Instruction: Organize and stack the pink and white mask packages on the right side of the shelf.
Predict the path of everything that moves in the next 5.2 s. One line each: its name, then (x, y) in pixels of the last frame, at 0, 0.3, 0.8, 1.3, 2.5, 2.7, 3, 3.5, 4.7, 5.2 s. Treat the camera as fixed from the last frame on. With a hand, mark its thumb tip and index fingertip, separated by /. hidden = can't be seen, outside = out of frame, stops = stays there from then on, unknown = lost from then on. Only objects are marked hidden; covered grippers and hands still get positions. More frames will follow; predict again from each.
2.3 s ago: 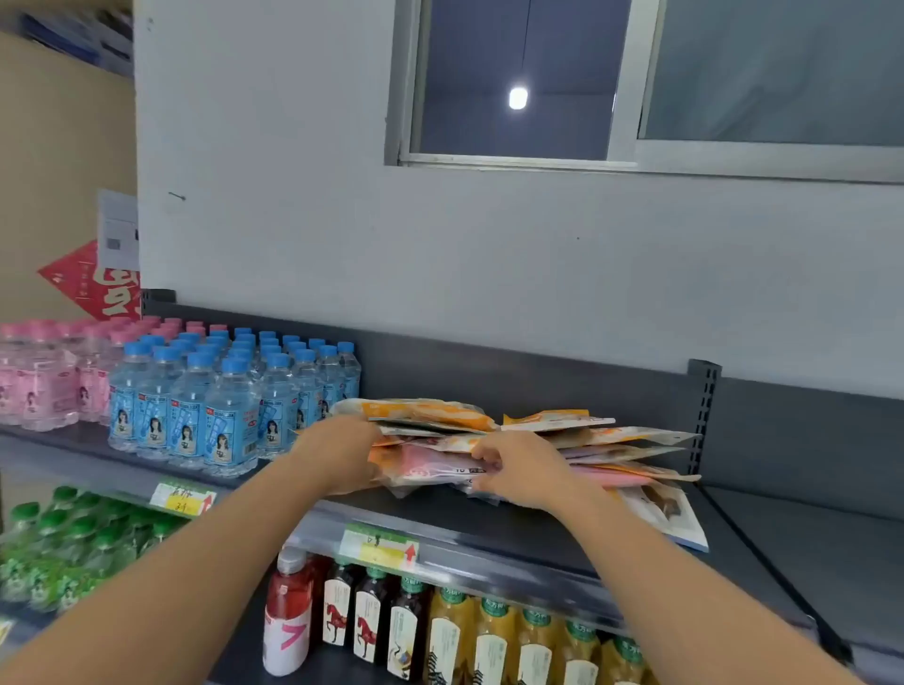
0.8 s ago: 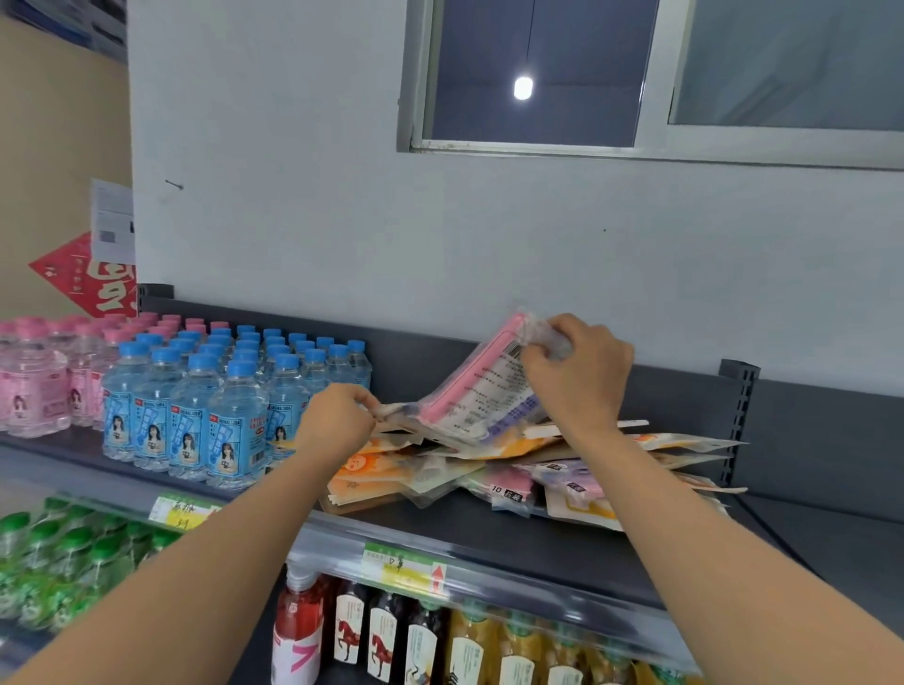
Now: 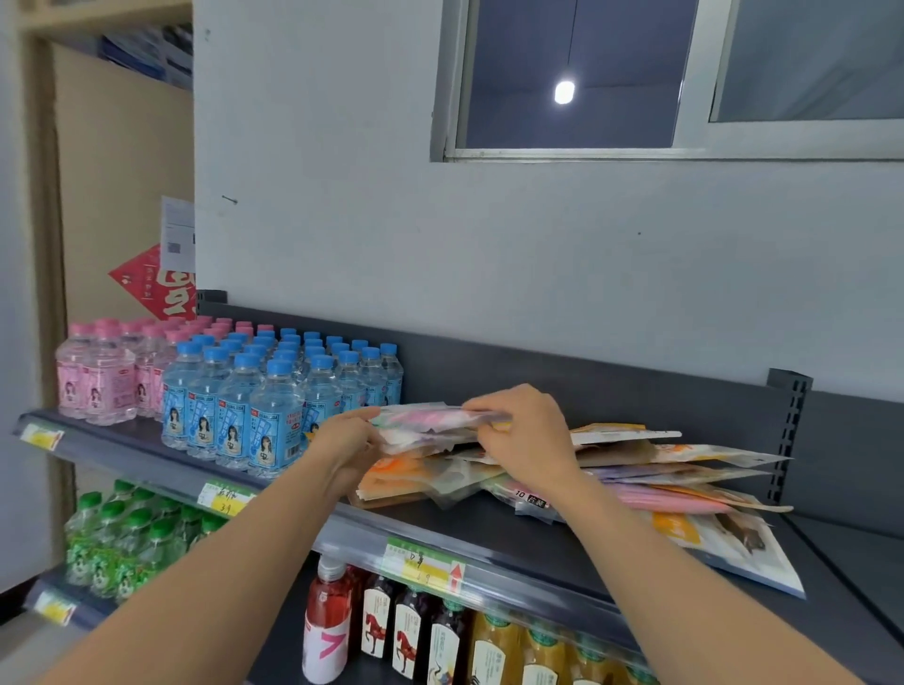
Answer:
pink and purple mask pack: (428, 424) (421, 454) (455, 429) (442, 408) (495, 434) (465, 426) (435, 423) (403, 441) (452, 466) (466, 454)
pink and purple mask pack: (657, 494) (657, 494) (660, 503) (652, 479) (588, 369) (547, 351) (462, 337) (401, 399) (461, 393) (463, 374)
white mask pack with green label: hidden hidden hidden hidden hidden (606, 449) (606, 449) (606, 449) (589, 439) (570, 368)
left hand: (375, 451)/(386, 414) (404, 431)/(391, 431) (425, 419)/(413, 386) (407, 390)/(392, 361) (455, 416)/(457, 380) (427, 405)/(431, 379) (369, 347)/(395, 385) (379, 393)/(386, 398) (418, 427)/(410, 395) (428, 412)/(411, 376)
right hand: (483, 422)/(459, 402) (461, 494)/(433, 468) (587, 508)/(582, 465) (596, 463)/(580, 449) (624, 302)/(621, 295) (578, 292)/(576, 284) (483, 296)/(480, 296) (418, 411)/(426, 406) (578, 393)/(604, 408) (616, 332)/(625, 346)

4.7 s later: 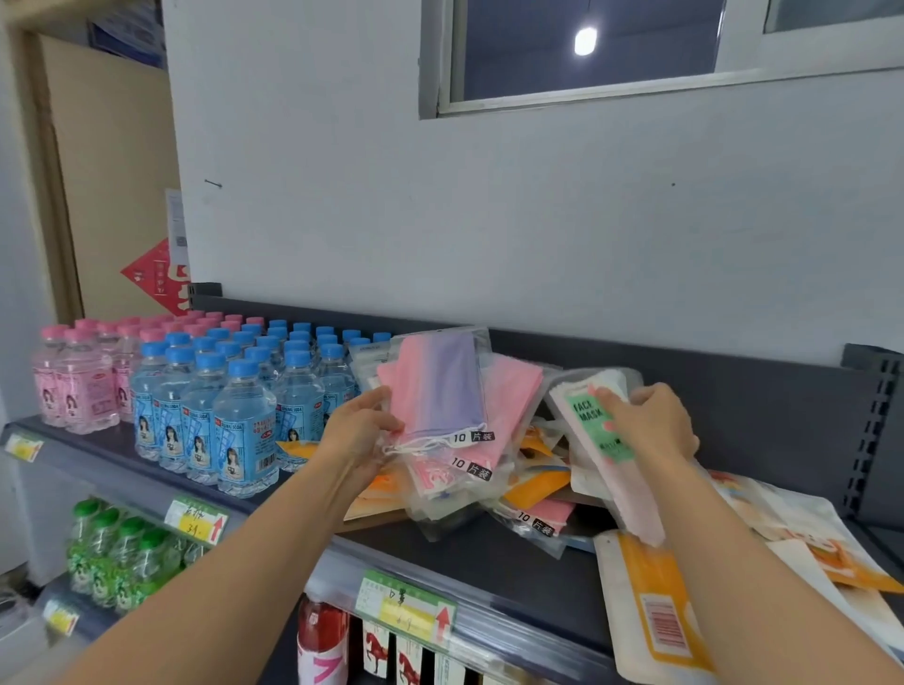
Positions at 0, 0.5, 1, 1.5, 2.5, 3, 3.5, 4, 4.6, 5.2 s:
pink and purple mask pack: (445, 477) (461, 463) (456, 400) hidden hidden hidden hidden hidden hidden hidden
pink and purple mask pack: (445, 395) (445, 372) (475, 366) (449, 381) (465, 562) (497, 508) (730, 588) hidden hidden outside
white mask pack with green label: (610, 445) (582, 359) (533, 420) (516, 410) (506, 399) (569, 374) (714, 397) outside outside outside
left hand: (402, 434)/(395, 394) (413, 416)/(395, 372) (447, 419)/(446, 338) (508, 435)/(482, 374) (510, 428)/(493, 350) (599, 418)/(574, 358) (736, 470)/(715, 411) outside outside outside
right hand: (598, 384)/(631, 401) (643, 308)/(656, 326) (550, 346)/(575, 394) (571, 325)/(581, 356) (551, 386)/(576, 371) (633, 390)/(655, 392) (812, 406)/(775, 426) outside outside outside

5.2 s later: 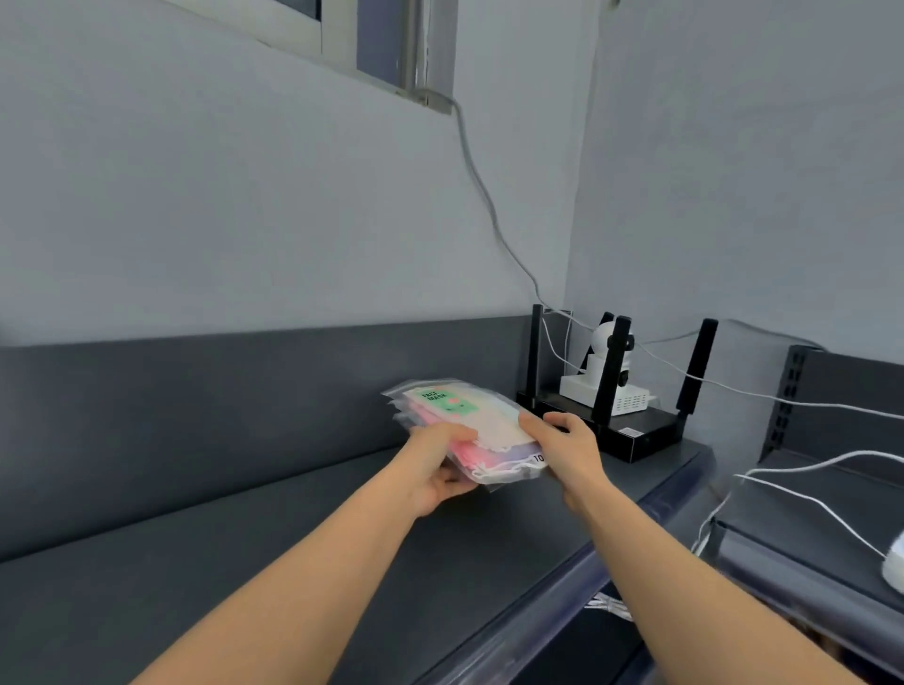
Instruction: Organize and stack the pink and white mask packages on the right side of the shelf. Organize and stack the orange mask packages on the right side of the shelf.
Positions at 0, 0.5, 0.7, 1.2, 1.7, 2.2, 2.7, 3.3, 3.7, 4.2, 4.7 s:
pink and purple mask pack: (480, 456) (589, 454) (601, 453) (602, 452) (646, 450) (647, 444) (676, 447) (706, 466) (706, 466) hidden hidden
white mask pack with green label: (469, 417) (559, 421) (565, 422) (567, 418) (600, 419) (608, 416) (628, 419) (642, 435) (642, 435) hidden hidden
left hand: (479, 441)/(466, 428) (536, 443)/(511, 435) (547, 440)/(512, 433) (543, 441)/(529, 434) (584, 494)/(518, 426) (590, 478)/(533, 421) (557, 455)/(524, 430) (342, 529)/(312, 499) outside unknown
right hand: (516, 415)/(534, 419) (563, 423)/(577, 430) (570, 429)/(582, 438) (581, 419)/(598, 428) (581, 431)/(596, 416) (608, 460)/(593, 423) (587, 427)/(569, 416) (452, 479)/(434, 474) (262, 597)/(227, 577) outside unknown

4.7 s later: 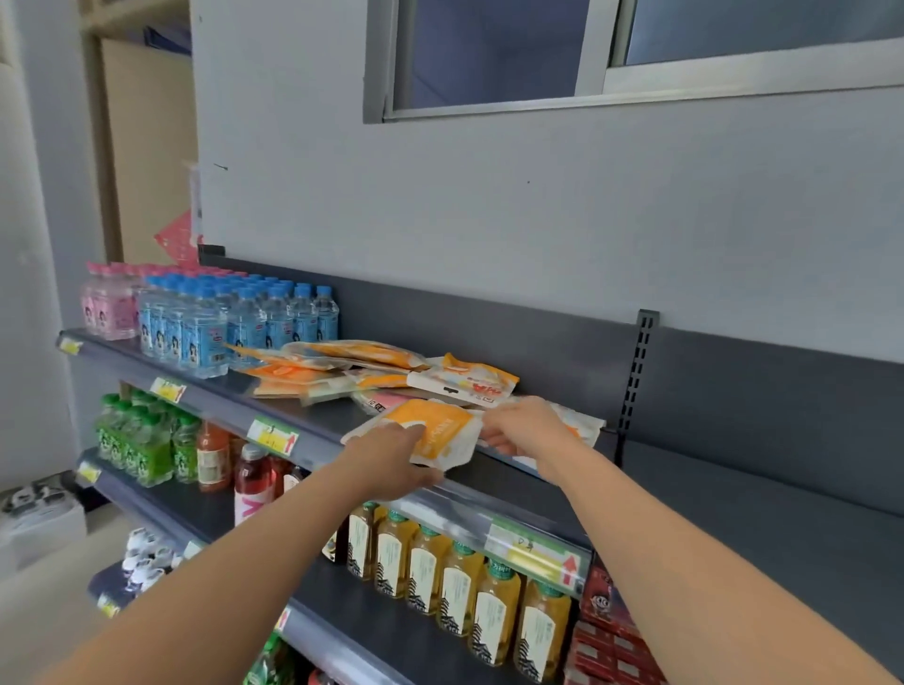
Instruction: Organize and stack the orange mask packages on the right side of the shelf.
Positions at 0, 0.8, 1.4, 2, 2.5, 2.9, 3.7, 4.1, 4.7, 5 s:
orange and white mask pack: (424, 429) (495, 332) (503, 319) (443, 338) (467, 328) (470, 329) (480, 318) (451, 339) (491, 326) (493, 322)
orange and white mask pack: (463, 380) (453, 393) (456, 373) (406, 340) (443, 312) (448, 309) (437, 317) (431, 321) hidden hidden
orange and white mask pack: (356, 353) (356, 353) (356, 353) (356, 353) (389, 366) (384, 366) (373, 313) (394, 274) (452, 353) (454, 354)
orange and white mask packs: hidden hidden hidden hidden hidden hidden hidden hidden (323, 337) (367, 348)
left hand: (445, 473)/(426, 425) (417, 358)/(418, 334) (408, 322)/(423, 317) (385, 319)/(394, 311) (383, 359)/(379, 356) (391, 367)/(401, 350) (319, 258)/(319, 259) (357, 253)/(363, 250) (400, 338)/(419, 341) (364, 357)/(367, 355)
right hand: (488, 430)/(484, 429) (505, 337)/(527, 329) (516, 320)/(531, 321) (454, 329)/(458, 336) (483, 320)/(489, 323) (485, 321)/(491, 325) (494, 318)/(494, 328) (463, 331)/(470, 340) (447, 345)/(463, 343) (447, 345)/(467, 341)

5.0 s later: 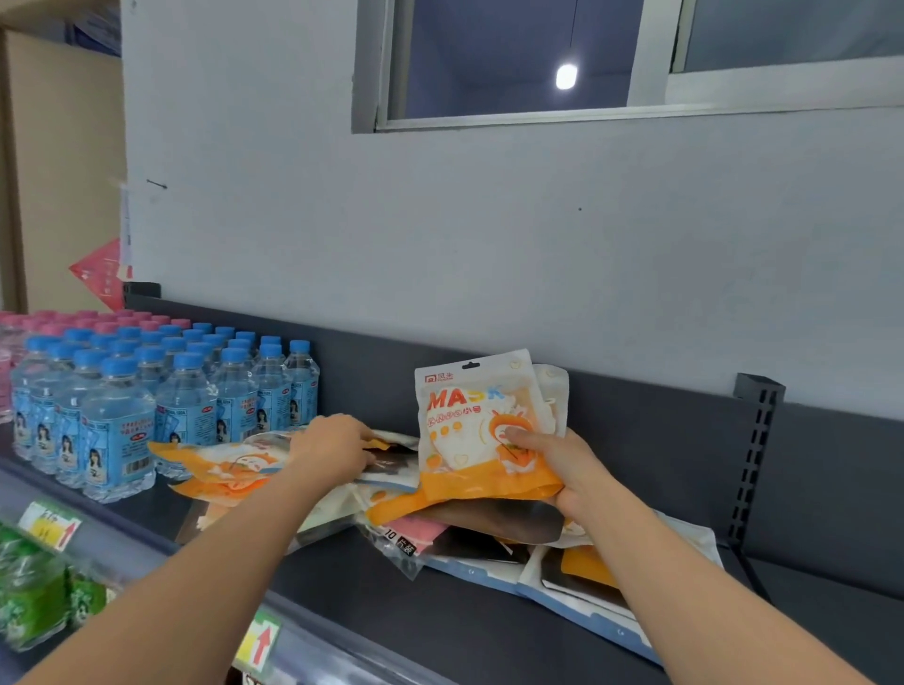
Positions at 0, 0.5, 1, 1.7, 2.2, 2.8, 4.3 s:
orange and white mask pack: (552, 395) (540, 392) (526, 393) (529, 398) (530, 408) (539, 373) hidden
orange and white mask pack: (480, 428) (473, 430) (462, 428) (459, 429) (455, 430) (457, 362) (620, 492)
orange and white mask packs: (379, 443) (382, 445) (369, 449) (356, 373) (423, 311) (476, 457) (610, 411)
left hand: (368, 452)/(371, 444) (387, 449)/(362, 463) (355, 457)/(349, 467) (295, 313)/(307, 310) (326, 275)/(339, 278) (428, 419)/(405, 409) (539, 418)/(536, 428)
right hand: (496, 435)/(514, 421) (488, 435)/(504, 421) (475, 434)/(492, 418) (468, 435)/(488, 422) (464, 437)/(481, 428) (526, 455)/(513, 456) (701, 397)/(641, 407)

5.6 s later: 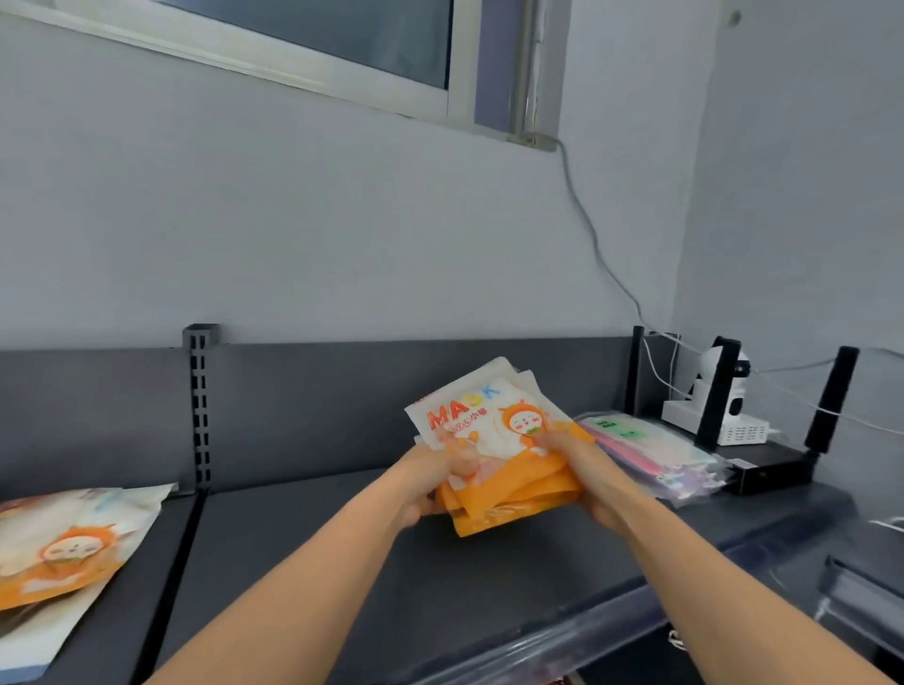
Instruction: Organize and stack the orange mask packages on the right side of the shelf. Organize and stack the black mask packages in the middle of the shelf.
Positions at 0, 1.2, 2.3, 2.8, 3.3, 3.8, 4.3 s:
orange and white mask pack: (516, 497) (587, 468) (607, 472) (601, 481) (601, 481) hidden hidden
orange and white mask packs: (492, 435) (555, 434) (576, 436) (586, 435) (586, 435) hidden hidden
left hand: (480, 469)/(469, 452) (535, 420)/(518, 425) (543, 430)/(529, 433) (462, 458)/(456, 461) (258, 506)/(244, 507) outside outside
right hand: (524, 437)/(528, 436) (603, 427)/(600, 429) (626, 414)/(616, 420) (533, 408)/(526, 399) (379, 479)/(361, 475) (139, 551)/(123, 548) outside/(34, 519)

